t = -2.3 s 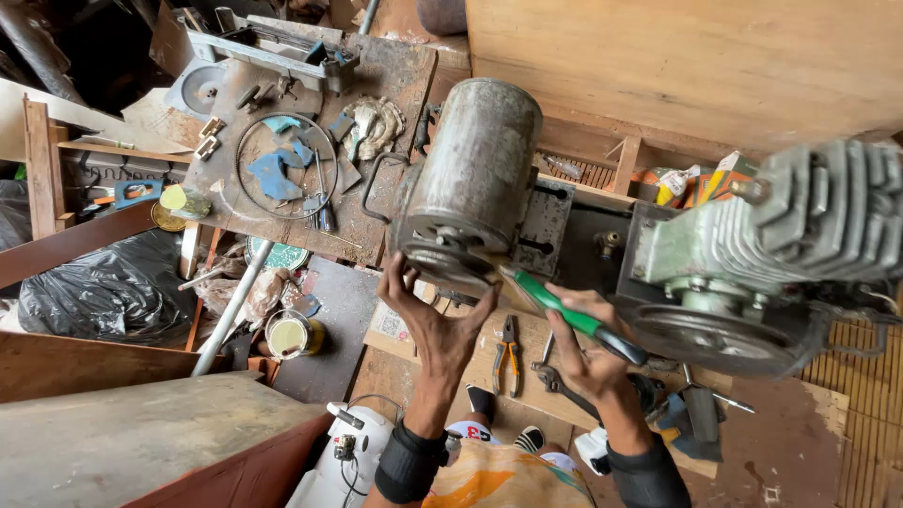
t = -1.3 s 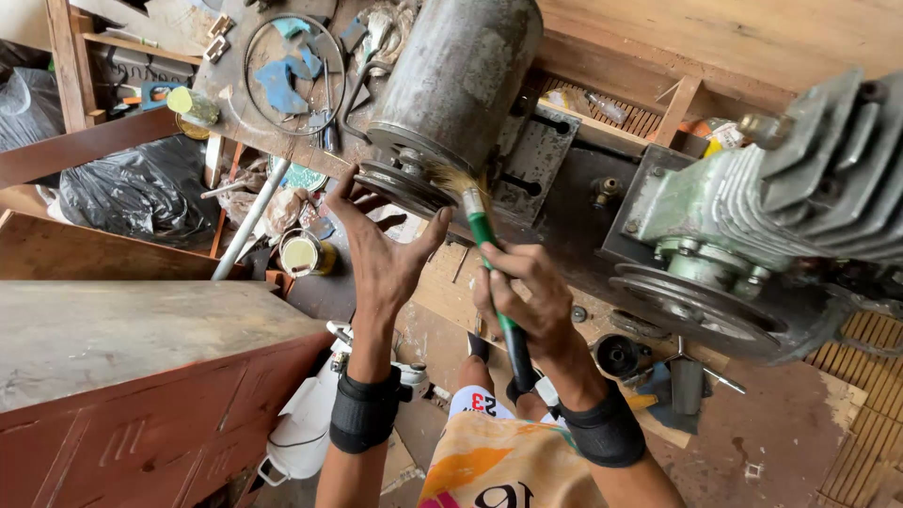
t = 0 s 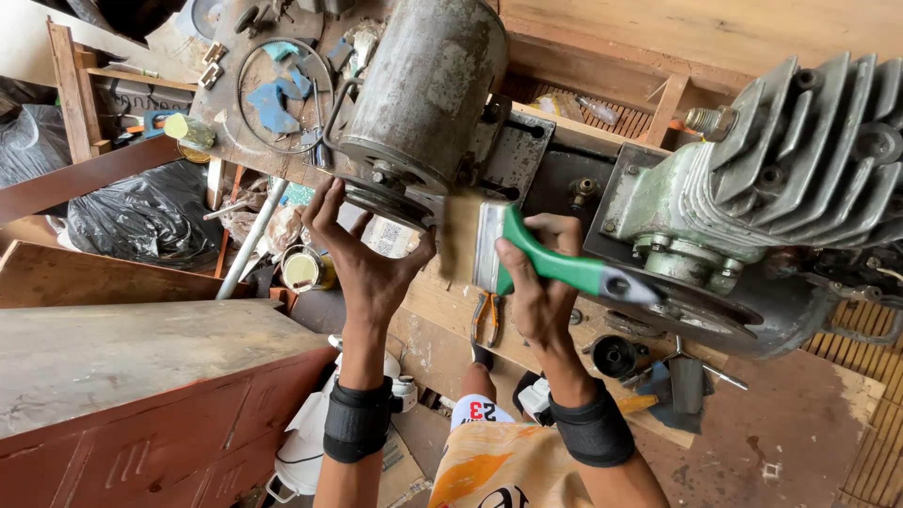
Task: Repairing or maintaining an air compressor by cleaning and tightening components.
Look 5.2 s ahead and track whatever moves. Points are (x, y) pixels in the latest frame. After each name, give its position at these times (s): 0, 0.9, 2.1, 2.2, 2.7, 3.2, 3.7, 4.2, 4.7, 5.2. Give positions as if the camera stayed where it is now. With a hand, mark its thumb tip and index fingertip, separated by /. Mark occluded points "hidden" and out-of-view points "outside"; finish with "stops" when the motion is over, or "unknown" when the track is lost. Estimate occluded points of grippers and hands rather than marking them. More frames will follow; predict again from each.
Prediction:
green-handled paintbrush: (519, 251) (532, 233) (490, 138) (505, 225) (522, 177) (539, 156) (532, 200) (516, 250) (573, 174) (523, 227)
right hand: (506, 241)/(529, 225) (524, 225)/(538, 216) (491, 166)/(506, 146) (496, 228)/(509, 219) (515, 179)/(527, 159) (518, 170)/(536, 155) (502, 218)/(509, 207) (496, 234)/(503, 230) (546, 160)/(552, 154) (512, 227)/(524, 216)

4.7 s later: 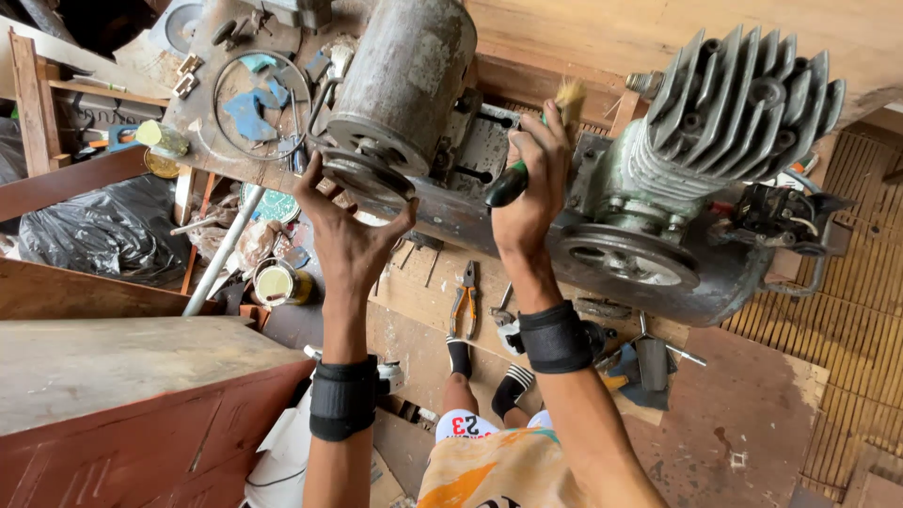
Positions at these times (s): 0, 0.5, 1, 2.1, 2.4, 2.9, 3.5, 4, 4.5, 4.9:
green-handled paintbrush: (533, 152) (491, 206) (494, 228) (583, 83) (548, 161) (576, 92) (534, 182) (509, 256) (485, 278) (517, 251)
left hand: (413, 205)/(311, 156) (411, 205)/(309, 161) (477, 221)/(475, 202) (578, 128)/(571, 111) (564, 140)/(556, 134) (580, 113)/(574, 101) (530, 160)/(521, 164) (469, 224)/(488, 240) (424, 282)/(439, 272) (471, 242)/(484, 236)
right hand: (509, 141)/(514, 133) (481, 206)/(491, 196) (523, 301)/(516, 265) (673, 256)/(662, 241) (671, 260)/(666, 245) (671, 270)/(666, 253) (673, 270)/(666, 253) (683, 254)/(660, 233) (678, 252)/(665, 228) (671, 261)/(661, 231)

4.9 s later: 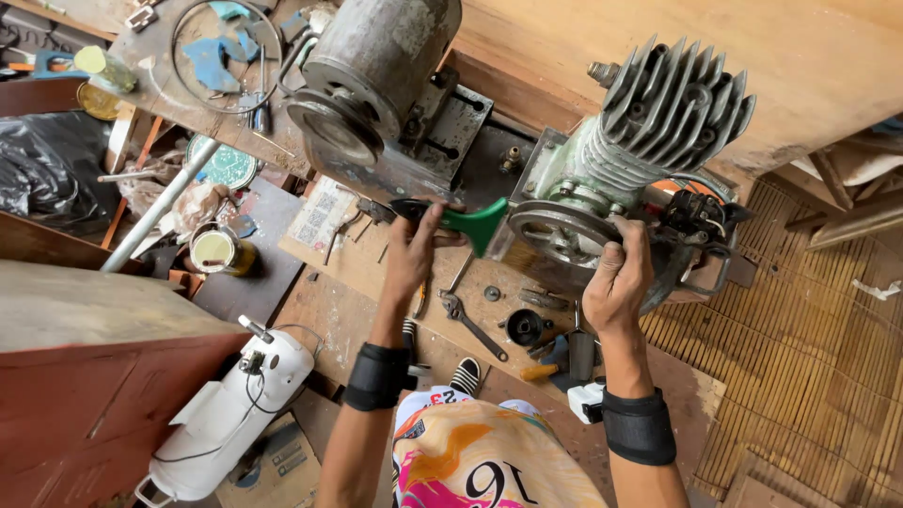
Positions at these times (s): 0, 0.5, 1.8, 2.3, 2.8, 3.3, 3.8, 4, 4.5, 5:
green-handled paintbrush: (480, 224) (420, 216) (295, 173) (288, 66) (272, 27) (277, 9) (291, 19) (282, 22) (247, 85) outside
left hand: (438, 209)/(450, 207) (393, 230)/(394, 220) (267, 167)/(269, 165) (286, 22)/(292, 19) (269, 23)/(273, 22) outside/(275, 11) outside/(293, 3) (268, 19)/(282, 21) (236, 41)/(257, 60) outside
right hand: (615, 243)/(611, 218) (611, 248)/(609, 222) (344, 67)/(364, 66) (333, 72)/(370, 81) (341, 83)/(377, 90) (341, 87)/(378, 92) (337, 77)/(375, 84) (336, 77)/(373, 86) (338, 76)/(375, 78) (333, 73)/(370, 74)

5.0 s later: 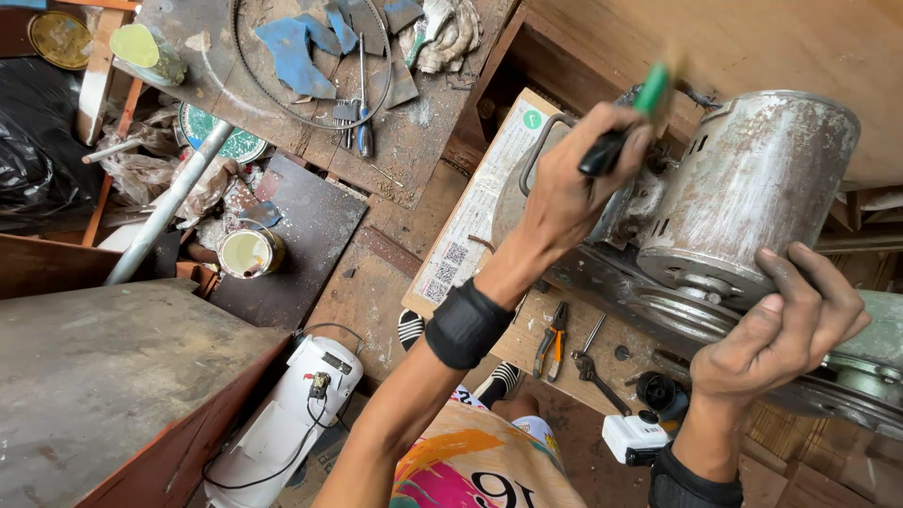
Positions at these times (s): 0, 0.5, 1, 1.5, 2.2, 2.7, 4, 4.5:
green-handled paintbrush: (646, 99) (579, 210) (575, 272) (570, 298) (780, 432) (727, 371) (704, 362) (721, 358)
left hand: (645, 143)/(638, 125) (573, 200)/(573, 215) (538, 308)/(544, 321) (526, 314)/(531, 328) outside/(795, 470) (724, 336)/(664, 294) (695, 301)/(623, 265) (703, 294)/(625, 256)
right hand: (775, 303)/(753, 263) (777, 308)/(754, 266) (767, 315)/(746, 261) (712, 363)/(730, 340) (732, 421)/(788, 425) (703, 376)/(753, 383) (698, 376)/(715, 364) (695, 374)/(724, 380)

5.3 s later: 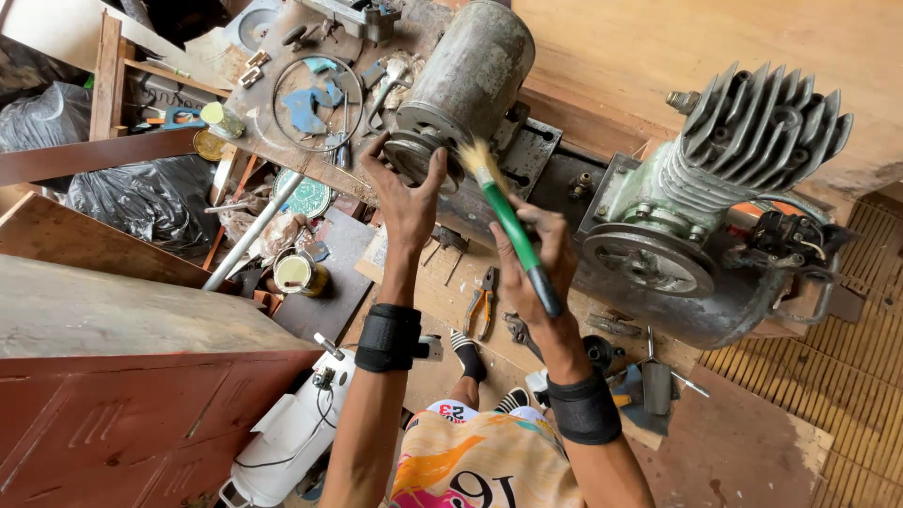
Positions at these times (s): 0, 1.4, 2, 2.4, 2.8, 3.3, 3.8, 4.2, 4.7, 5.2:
green-handled paintbrush: (499, 206) (414, 158) (317, 159) (356, 173) (338, 165) (375, 224) (386, 195) (417, 215) (410, 227) (392, 218)
left hand: (443, 153)/(385, 135) (443, 226)/(399, 181) (404, 256)/(400, 226) (368, 195)/(351, 166) (354, 171)/(336, 149) (393, 232)/(369, 208) (394, 207)/(381, 188) (399, 226)/(406, 210) (415, 238)/(413, 219) (405, 227)/(403, 210)
right hand: (498, 222)/(519, 212) (438, 184)/(415, 143) (313, 188)/(301, 160) (344, 206)/(330, 170) (438, 187)/(454, 178) (433, 174)/(459, 185) (430, 170)/(456, 185) (429, 168)/(455, 183) (469, 203)/(489, 215) (470, 204)/(490, 214)

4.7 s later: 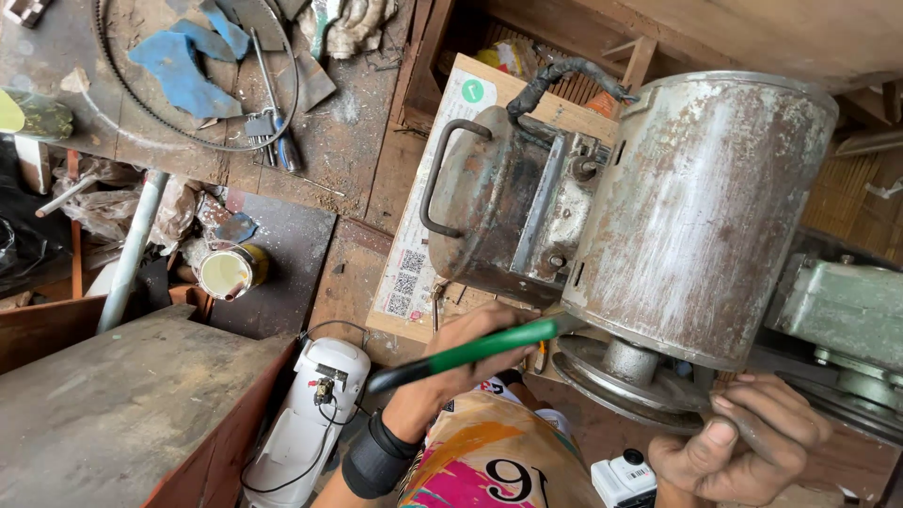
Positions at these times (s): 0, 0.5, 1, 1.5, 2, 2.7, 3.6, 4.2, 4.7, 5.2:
green-handled paintbrush: (515, 337) (486, 332) (416, 306) (573, 340) (521, 347) (554, 325) (494, 293) (494, 301) (527, 278) (531, 279)
left hand: (528, 352)/(517, 324) (517, 346)/(503, 319) (460, 321)/(442, 306) (593, 367)/(610, 345) (564, 380)/(557, 366) (572, 361)/(575, 342) (510, 314)/(494, 294) (518, 334)/(504, 306) (549, 298)/(542, 269) (554, 350)/(550, 332)
right hand: (723, 414)/(735, 407) (720, 410)/(724, 394) (704, 427)/(711, 421) (741, 447)/(743, 434) (741, 460)/(725, 432) (735, 448)/(723, 424) (566, 336)/(569, 323) (533, 293)/(549, 284) (555, 306)/(565, 289) (560, 286)/(567, 275)

